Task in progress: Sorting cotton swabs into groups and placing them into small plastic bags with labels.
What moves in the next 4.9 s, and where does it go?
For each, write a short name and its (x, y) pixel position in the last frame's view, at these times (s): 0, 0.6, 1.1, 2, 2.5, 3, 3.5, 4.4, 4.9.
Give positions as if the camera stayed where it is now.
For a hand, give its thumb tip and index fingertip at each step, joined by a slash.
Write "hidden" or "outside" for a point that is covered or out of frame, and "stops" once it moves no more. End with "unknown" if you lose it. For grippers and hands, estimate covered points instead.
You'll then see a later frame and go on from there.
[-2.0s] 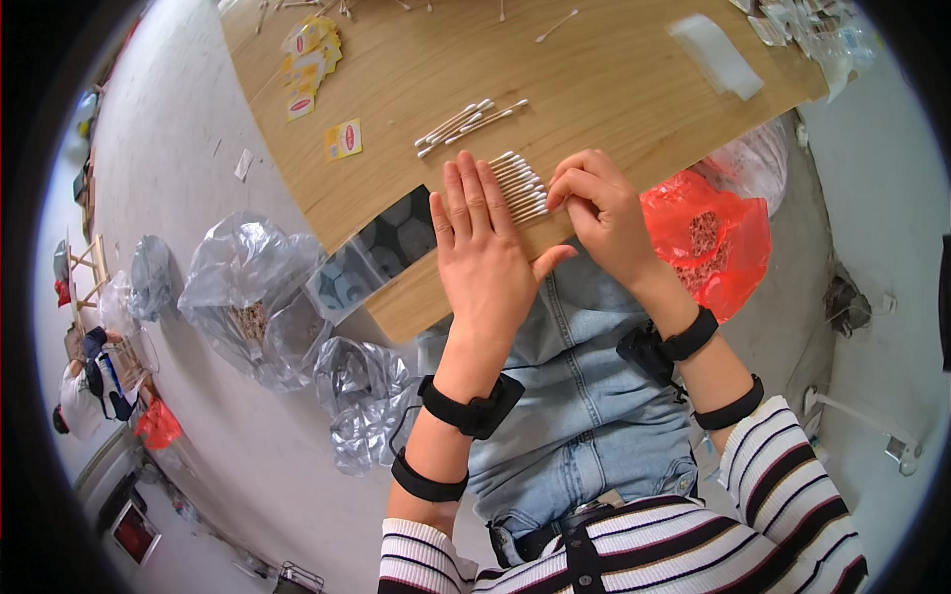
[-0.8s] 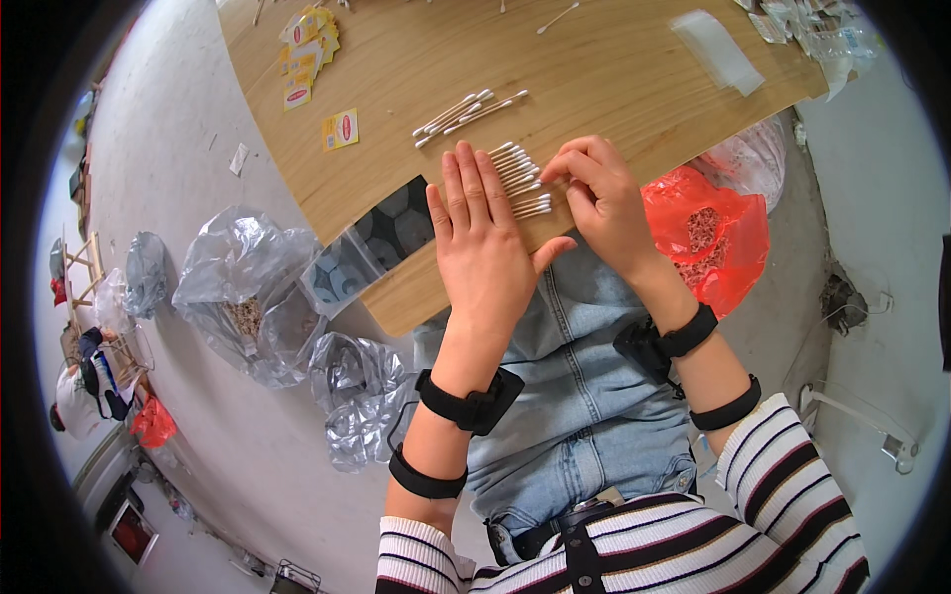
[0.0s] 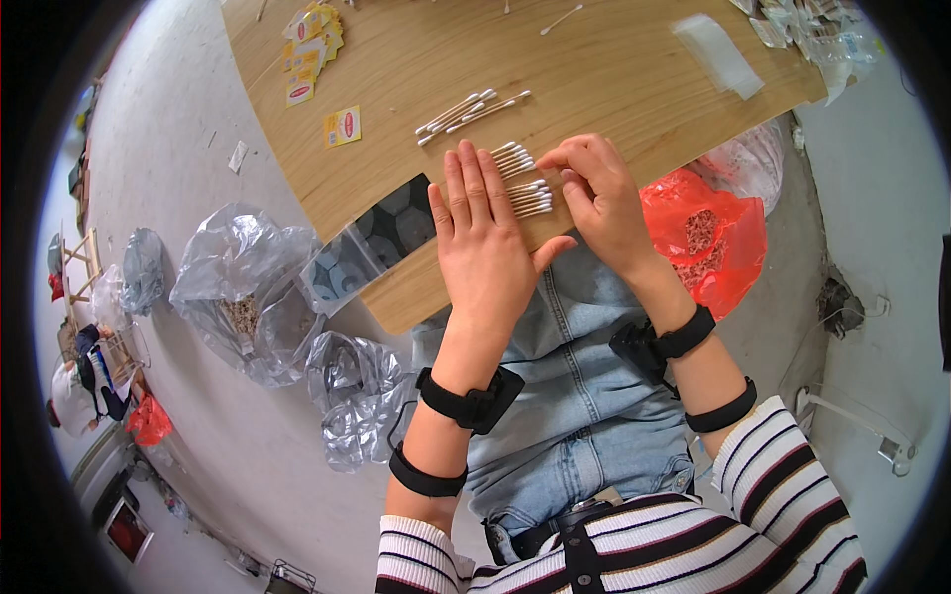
row of cotton swabs: (516, 186) (516, 187) (517, 191) (502, 202) (482, 212) (465, 218) (445, 211) (431, 223) (416, 224)
right hand: (572, 177)/(546, 166) (559, 174)/(542, 160) (556, 171)/(540, 160) (533, 113)/(540, 100) (545, 140)/(510, 128) (461, 162)/(442, 111) (469, 132)/(454, 86) (418, 177)/(396, 129) (404, 175)/(376, 135)

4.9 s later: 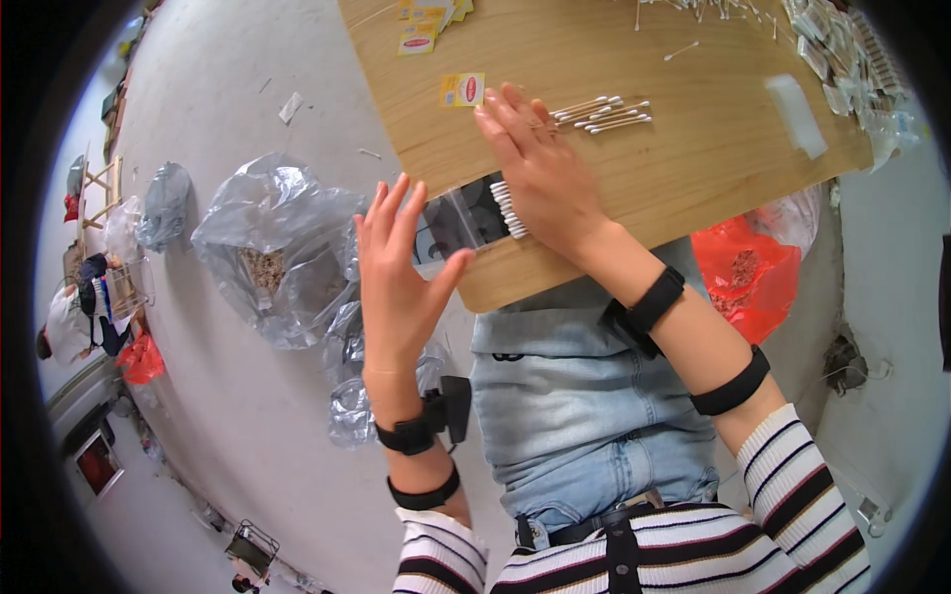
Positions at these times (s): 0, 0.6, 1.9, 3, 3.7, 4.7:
row of cotton swabs: (510, 208) (486, 211) (475, 215) (460, 231) (452, 221) (466, 210)
yellow paper label: (462, 89) (462, 89) (462, 89) (459, 211) (482, 207) (478, 221)
small clear plastic bag: (443, 230) (452, 226) (466, 217) (409, 235) (424, 230) (460, 222)
left hand: (458, 240)/(408, 179) (466, 254)/(446, 196) (498, 248)/(446, 169) (440, 201)/(419, 179) (420, 213)/(386, 195) (461, 226)/(456, 205)
right hand: (504, 157)/(484, 110) (479, 156)/(451, 117) (474, 141)/(466, 96) (464, 194)/(456, 166) (498, 200)/(511, 191) (488, 227)/(491, 201)

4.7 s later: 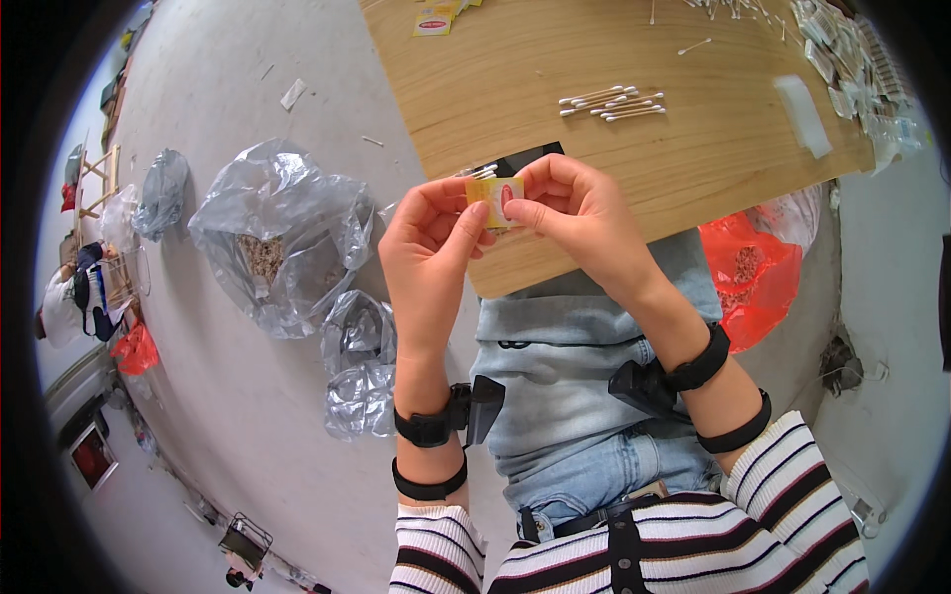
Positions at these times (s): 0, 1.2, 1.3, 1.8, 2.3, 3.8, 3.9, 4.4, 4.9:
row of cotton swabs: (483, 190) (453, 208) (453, 209) (459, 204) stops
loose bunch of cotton swabs: (612, 102) (612, 102) (612, 102) (612, 102) (612, 102) (588, 116) (601, 124) (636, 129) (636, 129)
yellow paper label: (496, 200) (476, 197) (473, 199) (467, 202) stops
small clear plastic bag: (478, 200) (448, 211) (448, 211) (452, 208) (454, 206) (443, 213) stops
left hand: (477, 206)/(472, 185) (403, 185)/(425, 209) (404, 184)/(424, 212) (411, 181)/(422, 210) (401, 183)/(422, 217) unknown
right hand: (505, 207)/(508, 183) (491, 189)/(505, 179) (487, 190)/(500, 182) (482, 200)/(487, 196) (524, 153)/(495, 128) (610, 127)/(589, 107) (617, 133)/(601, 117) (601, 18)/outside (668, 61)/(672, 47)

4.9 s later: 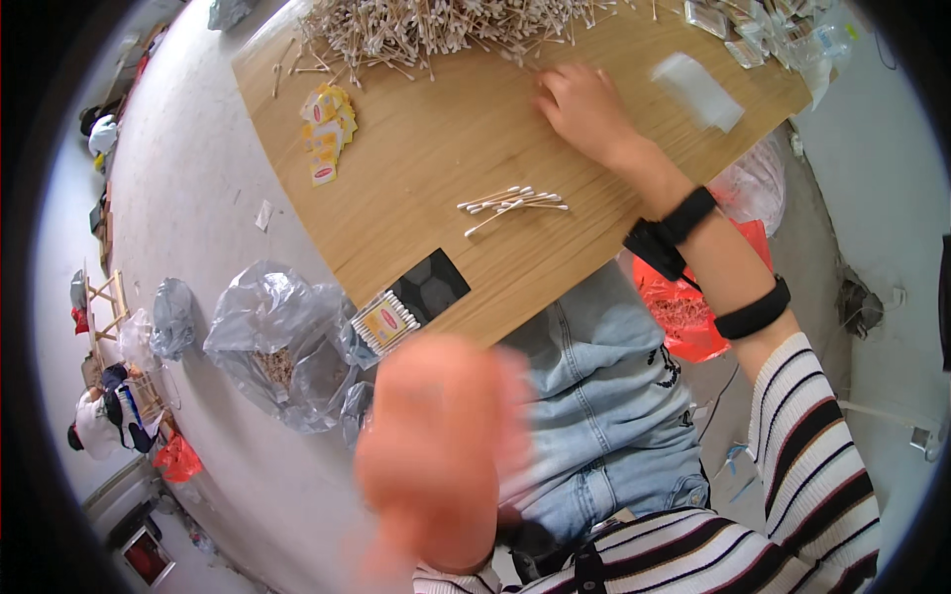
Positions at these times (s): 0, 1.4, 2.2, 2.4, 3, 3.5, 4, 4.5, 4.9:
loose bunch of cotton swabs: (510, 203) (533, 197) (536, 198) (532, 203) (535, 202) (527, 212) (532, 210) (522, 219) (518, 211)
single cotton swab: hidden (594, 95) (553, 158) hidden hidden hidden hidden hidden hidden
left hand: (534, 287)/(515, 262) (516, 223)/(500, 185) (519, 223)/(517, 193) (514, 224)/(513, 189) (518, 229)/(517, 193) (564, 235)/(502, 187) (580, 232)/(498, 181) (581, 270)/(495, 200) (581, 262)/(492, 193)
right hand: (555, 103)/(557, 85) (594, 133)/(594, 116) (570, 156)/(570, 153) (526, 176)/(513, 168) (558, 130)/(555, 129) (569, 158)/(559, 141) (577, 196)/(564, 172) (569, 227)/(566, 221) (630, 209)/(629, 203)

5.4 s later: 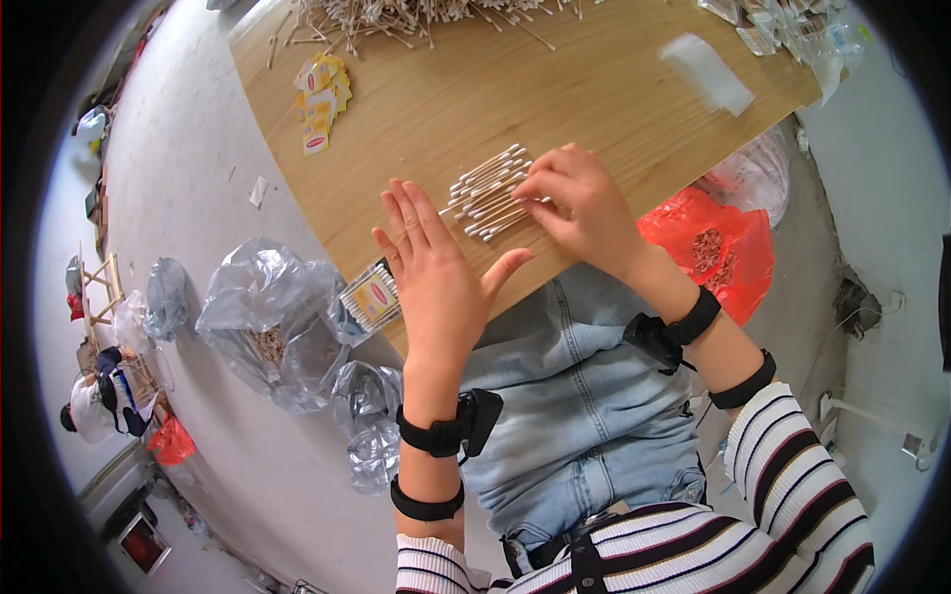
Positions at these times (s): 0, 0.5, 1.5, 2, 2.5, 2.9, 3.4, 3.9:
loose bunch of cotton swabs: (490, 192) (524, 205) (496, 195) (494, 199) (496, 209) (494, 210) (502, 208) (505, 205)
left hand: (526, 252)/(408, 185) (590, 246)/(495, 184) (399, 219)/(389, 188) unknown
right hand: (531, 203)/(531, 196) (596, 167)/(579, 154) (556, 99)/(514, 96) (537, 101)/(491, 98) (569, 140)/(519, 121) (556, 133)/(505, 118) (569, 134)/(533, 118) (539, 210)/(537, 202)

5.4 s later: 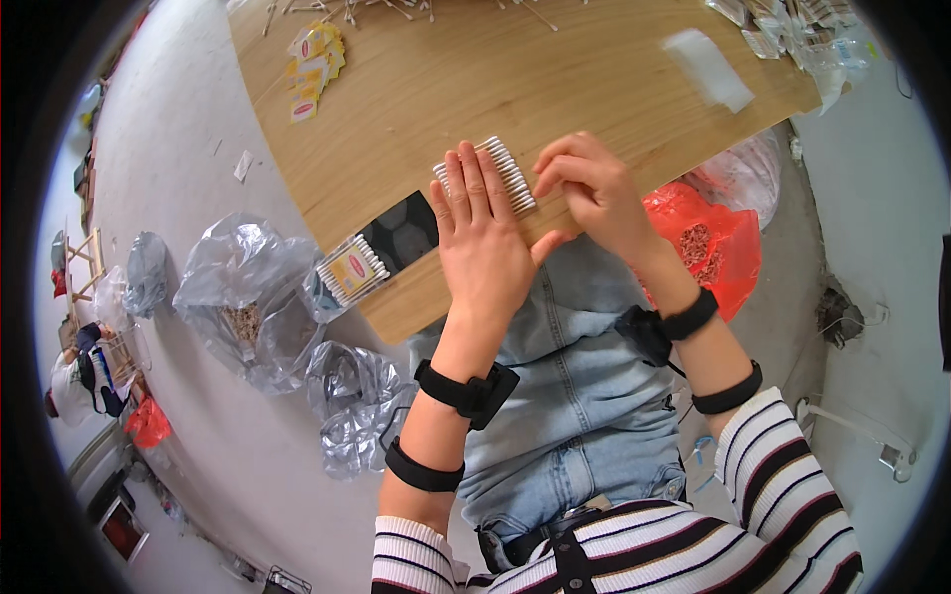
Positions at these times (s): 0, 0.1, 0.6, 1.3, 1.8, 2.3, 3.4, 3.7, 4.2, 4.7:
loose bunch of cotton swabs: (496, 178) (493, 178) (491, 180) (493, 179) (492, 180) (492, 180) (495, 181) (494, 183) (495, 185) (483, 202)
right hand: (567, 182)/(550, 188) (554, 181)/(538, 193) (546, 184)/(537, 195) (546, 175)/(532, 178) (543, 170)/(528, 170) (540, 169)/(526, 172) (534, 148)/(514, 153) (532, 152)/(514, 157) (519, 150)/(509, 150) (510, 110)/(514, 91)

